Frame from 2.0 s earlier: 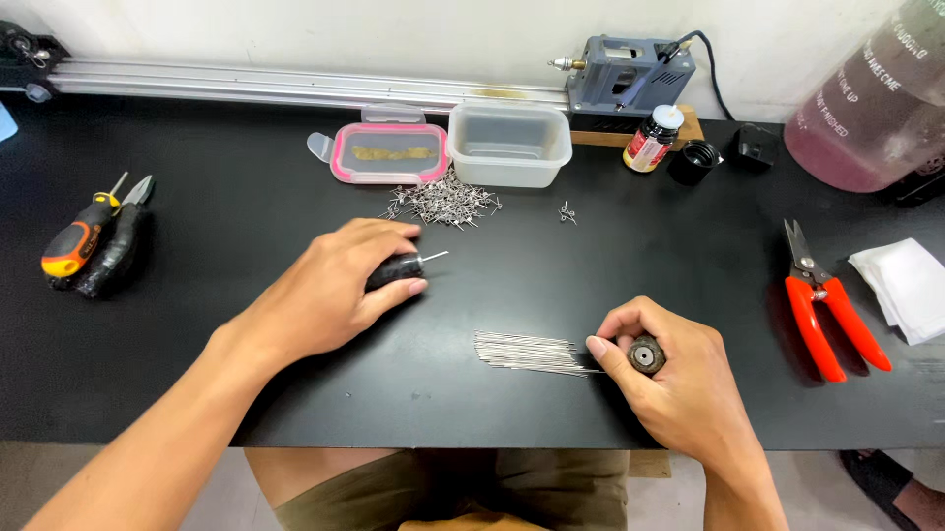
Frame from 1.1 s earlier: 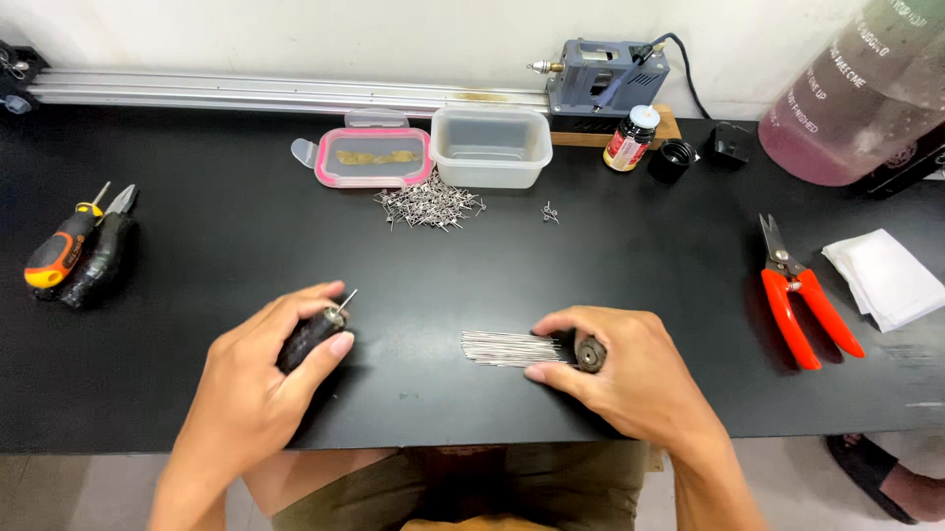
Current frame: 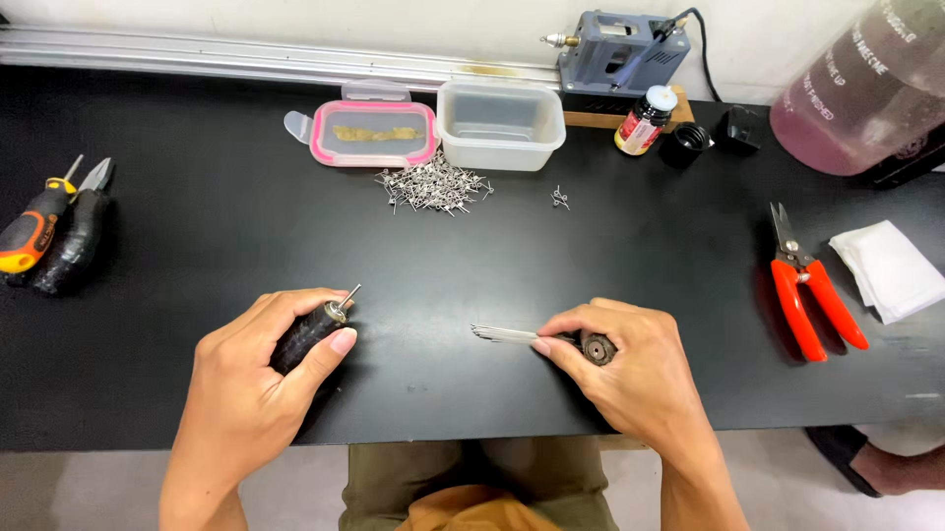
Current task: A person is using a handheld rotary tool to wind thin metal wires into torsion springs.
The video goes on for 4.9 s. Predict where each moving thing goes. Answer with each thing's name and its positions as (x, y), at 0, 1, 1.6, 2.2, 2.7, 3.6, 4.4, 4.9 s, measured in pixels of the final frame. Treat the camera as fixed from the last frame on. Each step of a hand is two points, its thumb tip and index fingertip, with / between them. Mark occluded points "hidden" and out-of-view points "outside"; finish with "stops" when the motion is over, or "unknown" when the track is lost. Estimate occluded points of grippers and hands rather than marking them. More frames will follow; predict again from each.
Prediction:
black-handled tool with metal pin: (310, 335) (539, 425) (543, 406) (413, 360) (412, 354) (417, 354) (486, 440) (494, 428)
worn cylindrical winding tool with center hole: (598, 350) (623, 394) (606, 397) (611, 347) (601, 337) (635, 331) (657, 363) (625, 342)
thin metal spring wire: hidden hidden hidden hidden hidden hidden (558, 434) (563, 395)
left hand: (344, 336)/(344, 307) (577, 440)/(582, 410) (583, 419)/(584, 408) (449, 362)/(459, 337) (449, 356)/(453, 332) (457, 369)/(463, 330) (513, 485)/(568, 437) (528, 461)/(564, 418)
right hand: (540, 339)/(544, 344) (588, 385)/(630, 272) (566, 391)/(587, 276) (544, 377)/(551, 324) (544, 332)/(552, 325) (572, 324)/(570, 331) (581, 390)/(584, 396) (618, 356)/(596, 309)

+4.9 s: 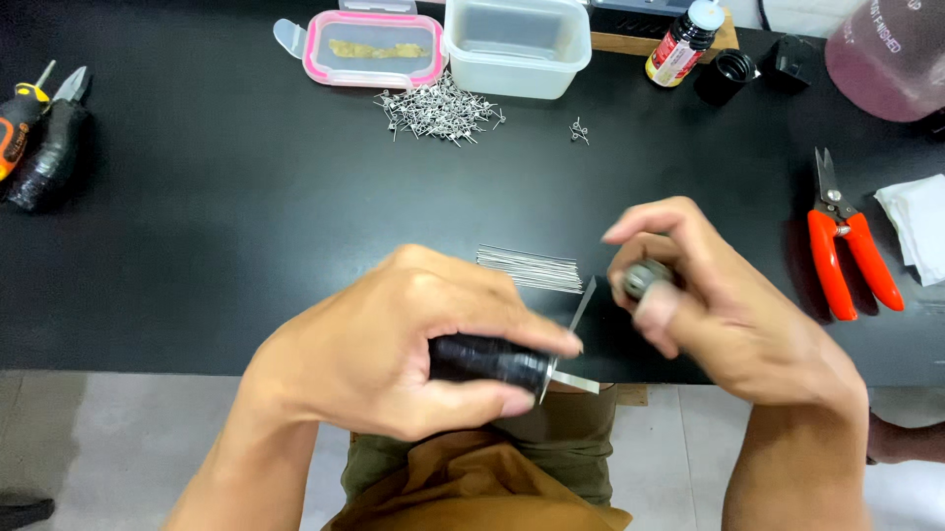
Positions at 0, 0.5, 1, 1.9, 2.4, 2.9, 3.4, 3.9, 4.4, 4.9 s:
black-handled tool with metal pin: (492, 363) (499, 320) (502, 324) (552, 339) (532, 324) (531, 327) (523, 324) (492, 323) (477, 300) (391, 223)
worn cylindrical winding tool with center hole: (644, 282) (639, 322) (607, 324) (613, 324) (597, 304) (595, 310) (584, 309) (647, 272) (646, 278) (630, 286)
thin metal spring wire: (571, 330) (564, 265) (557, 272) (558, 325) (558, 351) (563, 341) (545, 322) (540, 316) (525, 295) hidden
left hand: (527, 399)/(571, 354) (551, 355)/(571, 288) (556, 353)/(565, 294) (547, 353)/(623, 283) (542, 348)/(554, 294) (537, 353)/(567, 235) (523, 355)/(558, 222) (530, 350)/(542, 244) (507, 322)/(517, 291) (416, 241)/(403, 106)
right hand: (635, 296)/(613, 246) (614, 358)/(663, 307) (602, 362)/(645, 317) (667, 267)/(630, 365) (599, 327)/(581, 244) (591, 344)/(585, 293) (615, 272)/(627, 352) (628, 300)/(653, 246) (597, 262)/(607, 255) (556, 299)/(573, 252)

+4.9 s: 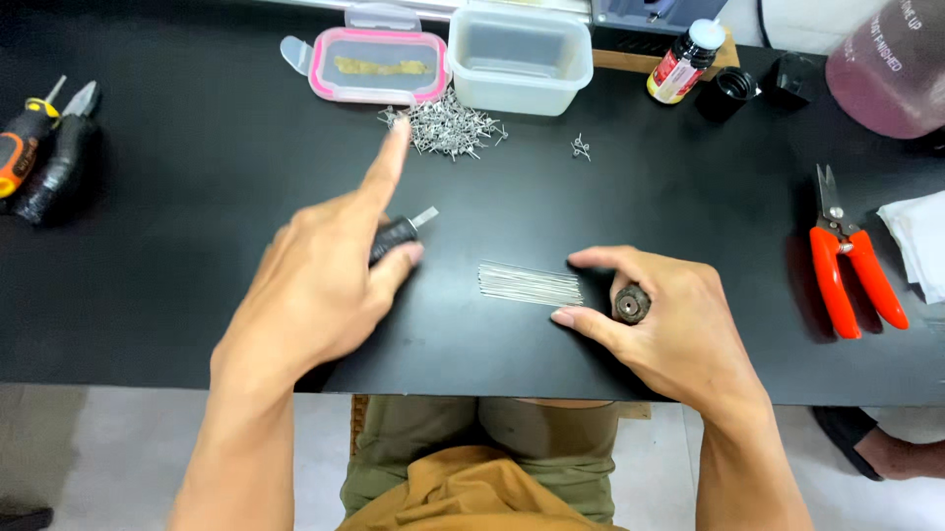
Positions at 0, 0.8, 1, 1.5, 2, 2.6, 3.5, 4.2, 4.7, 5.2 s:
black-handled tool with metal pin: (391, 239) (470, 369) (476, 384) (475, 393) (484, 400) (481, 398) (491, 341) (520, 362) (542, 353) (529, 345)
worn cylindrical winding tool with center hole: (631, 304) (706, 330) (686, 326) (677, 335) (662, 344) (667, 344) (603, 340) (603, 358) (605, 341) (597, 333)
thin metal spring wire: hidden (568, 389) (556, 386) (553, 389) (555, 400) (553, 401) (549, 290) (556, 326) (561, 350) (557, 373)
left hand: (416, 257)/(405, 124) (508, 413)/(566, 351) (509, 434)/(569, 359) (512, 448)/(559, 397) (519, 452)/(564, 403) (515, 447)/(561, 403) (542, 368)/(558, 309) (551, 396)/(559, 326) (538, 377)/(585, 319) (539, 367)/(559, 315)
right hand: (556, 316)/(573, 269) (605, 345)/(610, 344) (592, 335)/(596, 338) (586, 347)/(590, 351) (576, 364)/(574, 368) (582, 367)/(576, 359) (609, 373)/(621, 364) (631, 336)/(614, 348) (662, 300)/(626, 391) (588, 375)/(591, 315)

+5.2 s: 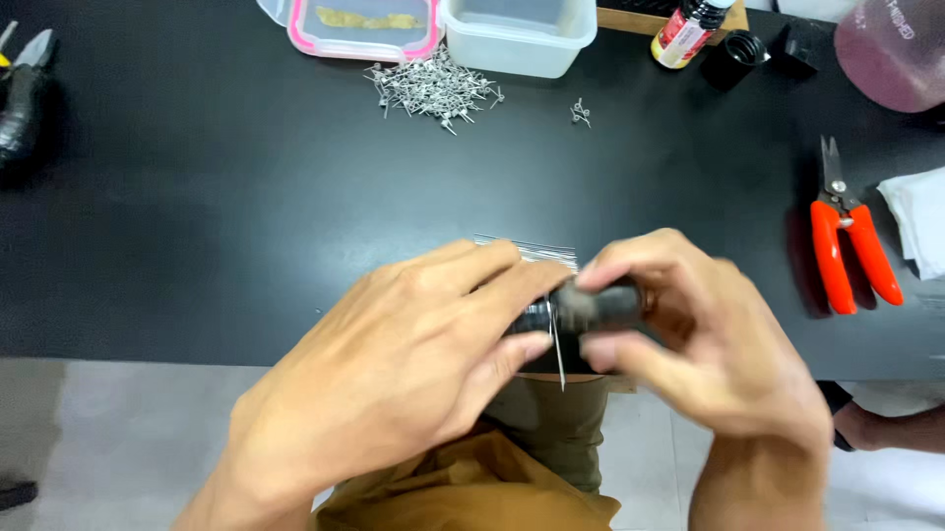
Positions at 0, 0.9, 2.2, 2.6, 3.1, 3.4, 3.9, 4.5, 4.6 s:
black-handled tool with metal pin: (529, 317) (524, 315) (431, 254) (389, 222) (419, 285) (470, 354) (474, 359) (473, 334) (473, 314)
worn cylindrical winding tool with center hole: (598, 305) (590, 302) (643, 268) (628, 275) (713, 266) (693, 301) (679, 301) (614, 290) (613, 309)
thin metal spring wire: (557, 347) (550, 314) hidden hidden hidden hidden hidden hidden hidden
thin metal spring wire: hidden hidden hidden hidden (572, 252) (559, 357) (550, 361) (544, 313) (546, 262)
left hand: (538, 340)/(560, 285) (532, 348)/(580, 189) (465, 279)/(473, 247) (418, 242)/(421, 100) (461, 314)/(499, 255) (508, 398)/(577, 324) (512, 412)/(568, 345) (517, 380)/(546, 315) (527, 372)/(543, 292)
right hand: (587, 349)/(592, 287) (624, 254)/(627, 346) (590, 251)/(592, 250) (558, 274)/(566, 248) (623, 251)/(626, 255) (593, 315)/(598, 314) (582, 310)/(587, 314) (632, 299)/(623, 266) (620, 324)/(637, 287)

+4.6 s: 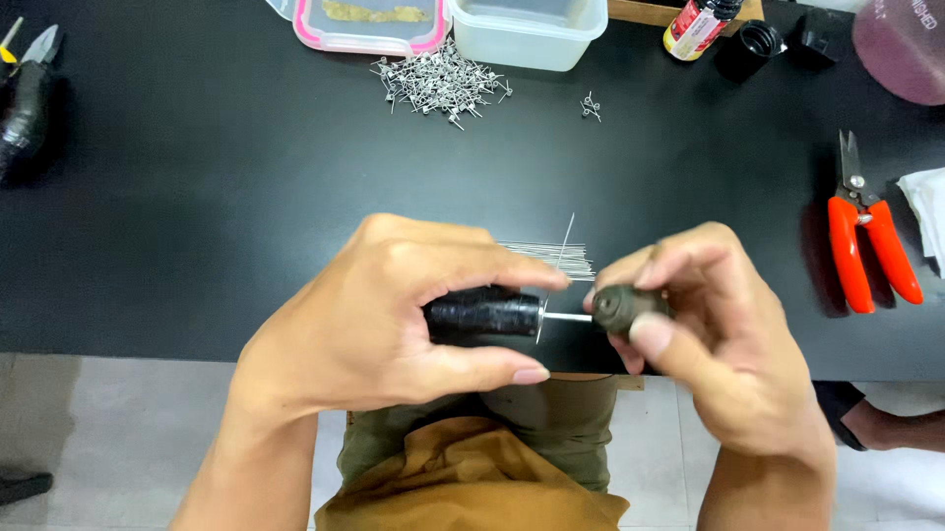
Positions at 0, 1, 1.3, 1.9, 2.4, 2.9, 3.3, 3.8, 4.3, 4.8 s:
black-handled tool with metal pin: (484, 314) (498, 316) (541, 334) (543, 326) (541, 310) (533, 315) (530, 311) (495, 312) (452, 271) (401, 239)
worn cylindrical winding tool with center hole: (628, 310) (599, 317) (612, 325) (606, 311) (600, 294) (600, 296) (596, 299) (673, 262) (658, 269) (645, 275)
thin metal spring wire: (560, 261) (546, 270) (585, 393) (577, 363) (559, 302) (559, 322) (557, 307) (542, 307) (504, 268) hidden
left hand: (540, 374)/(556, 292) (550, 344)/(554, 286) (554, 362)/(591, 279) (550, 354)/(590, 241) (531, 339)/(570, 280) (538, 343)/(550, 296) (524, 342)/(570, 204) (533, 340)/(553, 257) (483, 295)/(492, 266) (435, 261)/(450, 124)
right hand: (634, 325)/(652, 287) (595, 356)/(640, 306) (669, 270)/(648, 375) (603, 346)/(605, 289) (661, 232)/(627, 342) (660, 261)/(580, 236) (635, 270)/(644, 335) (615, 249)/(632, 232) (608, 251)/(607, 251) (581, 263)/(578, 271)

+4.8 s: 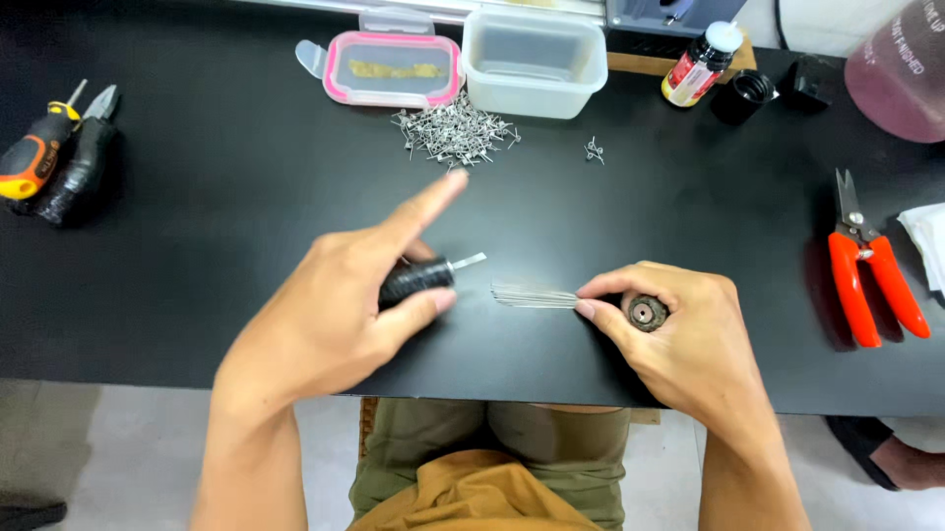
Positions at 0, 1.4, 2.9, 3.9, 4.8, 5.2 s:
black-handled tool with metal pin: (416, 280) (495, 402) (507, 345) (547, 353) (542, 344) (531, 354)
worn cylindrical winding tool with center hole: (645, 311) (683, 349) (610, 346) (612, 338) (600, 330) (592, 344)
thin metal spring wire: hidden (571, 400) (550, 305) (579, 392) (558, 337) (556, 349)
left hand: (447, 300)/(461, 178) (534, 456)/(577, 408) (557, 373)/(562, 323) (555, 371)/(574, 328) (538, 368)/(570, 312) (524, 384)/(570, 261)
right hand: (584, 300)/(582, 307) (597, 365)/(600, 368) (606, 382)/(648, 334) (616, 388)/(623, 316) (646, 274)/(626, 369) (614, 298)/(647, 382)

